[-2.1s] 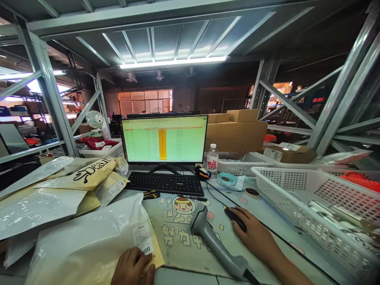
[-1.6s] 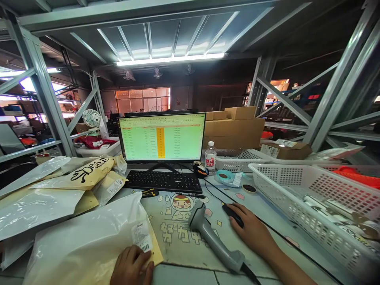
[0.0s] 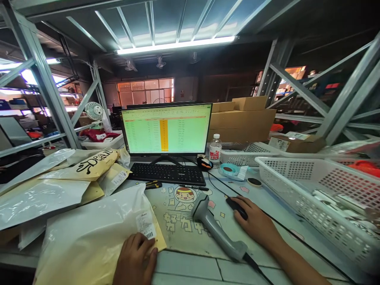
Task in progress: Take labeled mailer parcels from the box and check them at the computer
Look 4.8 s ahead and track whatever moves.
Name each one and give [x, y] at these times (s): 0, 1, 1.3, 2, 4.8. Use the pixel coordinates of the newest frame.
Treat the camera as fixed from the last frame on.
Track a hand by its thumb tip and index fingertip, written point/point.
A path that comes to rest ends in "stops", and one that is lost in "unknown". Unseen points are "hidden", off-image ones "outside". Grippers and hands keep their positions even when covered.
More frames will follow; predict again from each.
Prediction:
white and yellow mailer parcel: [40, 167] [40, 167] [40, 167] [40, 167] [47, 161]
left hand: [154, 248]/[155, 242] [154, 249]/[155, 242] [154, 250]/[154, 242] [178, 204]/[176, 205] [41, 172]/[32, 159]

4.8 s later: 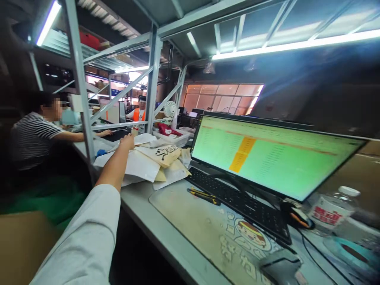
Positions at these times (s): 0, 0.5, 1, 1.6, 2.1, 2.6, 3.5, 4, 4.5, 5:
white and yellow mailer parcel: [141, 139] [144, 126] [163, 160] [203, 232] [198, 235] [189, 230] [176, 223] [174, 225] [172, 225] [172, 222]
left hand: [137, 145]/[135, 135] [131, 124]/[129, 124] unknown

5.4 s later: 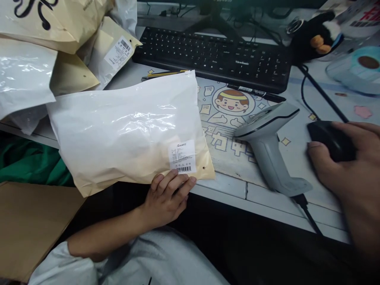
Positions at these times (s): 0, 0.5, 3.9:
white and yellow mailer parcel: [132, 132] [131, 132] [117, 149]
black wired computer mouse: [331, 141] [332, 142] outside
left hand: [184, 194]/[193, 179] [184, 193]/[193, 179] [236, 183]/[253, 173]
right hand: [307, 145]/[333, 121] [309, 144]/[335, 121] [338, 137]/[338, 118]

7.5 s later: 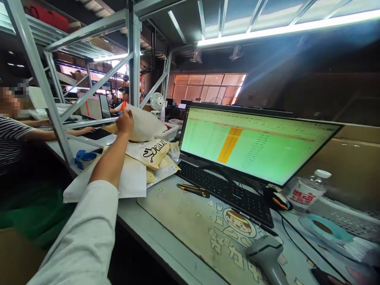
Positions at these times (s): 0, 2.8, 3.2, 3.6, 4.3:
white and yellow mailer parcel: [140, 124] [189, 220] [187, 224] [189, 230] [196, 231]
white and yellow mailer parcel: [122, 176] [62, 208] [125, 122] [134, 133] [129, 142]
left hand: [130, 112]/[126, 110] [38, 201]/[40, 200] [130, 138]/[136, 135] [141, 147]/[146, 146] [171, 185]/[171, 177]

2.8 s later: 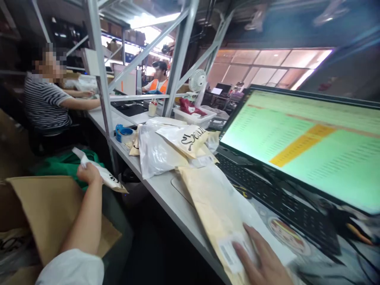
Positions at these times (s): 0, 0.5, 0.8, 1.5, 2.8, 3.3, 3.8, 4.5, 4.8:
white and yellow mailer parcel: [229, 218] [227, 220] [229, 227] [237, 224] [228, 218] [232, 219] [236, 220] stops
white and yellow mailer parcel: [102, 173] [169, 101] [173, 115] [166, 126] stops
left hand: [89, 163]/[89, 163] [175, 120]/[181, 118] [181, 131]/[185, 131] [222, 180]/[220, 171] [228, 228]/[230, 213] [226, 234]/[227, 214] [227, 237]/[228, 216] [231, 243]/[230, 216] unknown
right hand: [239, 245]/[243, 227] [240, 245]/[242, 226] [248, 253]/[248, 231] [265, 254]/[258, 226] unknown

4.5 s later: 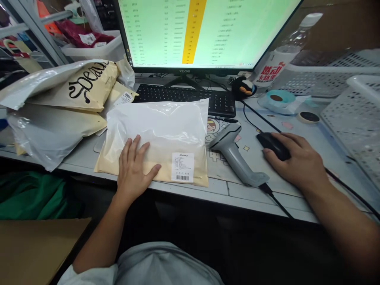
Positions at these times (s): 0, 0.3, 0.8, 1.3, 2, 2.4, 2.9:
white and yellow mailer parcel: [156, 142] [156, 141] [156, 140] [155, 141] [154, 142] [154, 146] [155, 150]
black wired computer mouse: [274, 146] [272, 147] [276, 147] [274, 147] [275, 146] [277, 146] [283, 145]
right hand: [263, 148]/[271, 133] [263, 148]/[269, 133] [267, 147]/[271, 133] [266, 147]/[270, 133] [267, 147]/[270, 133] [271, 146]/[271, 134] [277, 143]/[274, 132]

